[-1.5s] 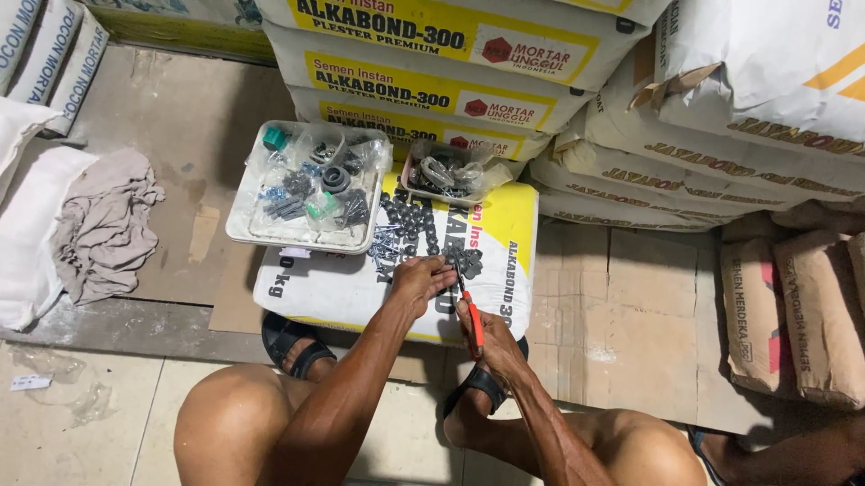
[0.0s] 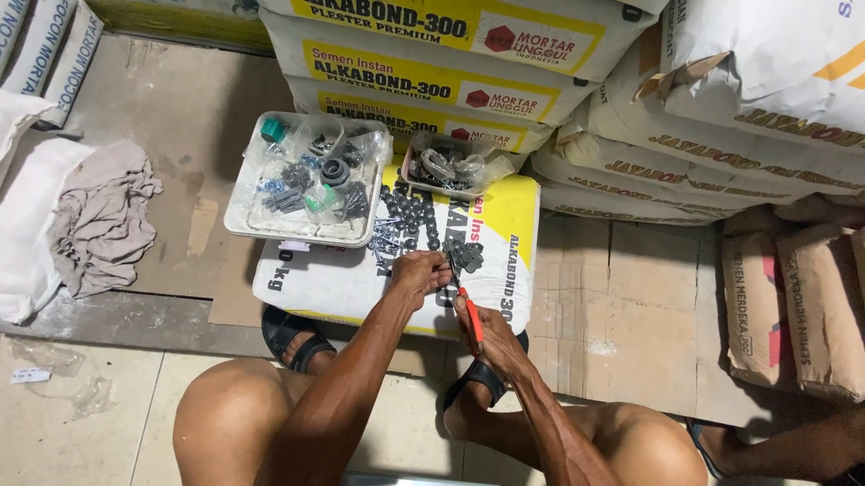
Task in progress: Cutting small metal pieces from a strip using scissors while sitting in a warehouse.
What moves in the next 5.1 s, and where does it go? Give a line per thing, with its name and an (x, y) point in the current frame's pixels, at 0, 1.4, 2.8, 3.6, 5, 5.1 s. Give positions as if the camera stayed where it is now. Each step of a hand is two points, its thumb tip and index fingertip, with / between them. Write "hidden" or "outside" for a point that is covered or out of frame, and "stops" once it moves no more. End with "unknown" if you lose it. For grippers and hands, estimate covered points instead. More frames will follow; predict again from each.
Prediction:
orange-handled scissors: (465, 300) (465, 298) (459, 301) (472, 293) (494, 278) (496, 271)
strip of small black pieces: (445, 265) (444, 259) (435, 253) (434, 252) (422, 246) (422, 248)
left hand: (444, 255)/(442, 255) (443, 251)/(441, 249) (437, 250)/(438, 248) (445, 253)/(444, 250) (426, 250)/(424, 244) (423, 252)/(421, 247)
right hand: (450, 302)/(457, 333) (451, 304)/(454, 332) (447, 306)/(461, 333) (458, 293)/(464, 324) (467, 286)/(472, 299) (467, 285)/(471, 288)

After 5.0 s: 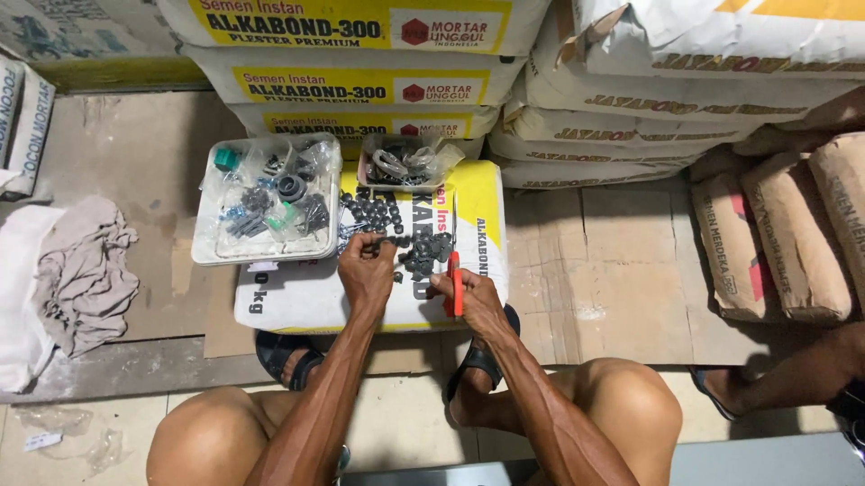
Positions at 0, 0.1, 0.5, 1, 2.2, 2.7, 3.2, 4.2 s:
orange-handled scissors: (456, 262) (457, 255) (457, 251) (461, 249) (432, 285) stops
strip of small black pieces: (384, 244) (385, 247) (398, 256) (404, 250) (401, 246) (409, 245) stops
left hand: (388, 247)/(385, 242) (387, 250)/(384, 246) (396, 256)/(391, 252) (419, 256)/(411, 256) (419, 248)/(410, 251) (423, 250)/(419, 252) (409, 244)/(411, 249) (421, 250)/(410, 250)
right hand: (429, 274)/(439, 285) (430, 273)/(437, 276) (435, 272)/(443, 272) (433, 266)/(438, 269) (418, 287)/(430, 314) stops

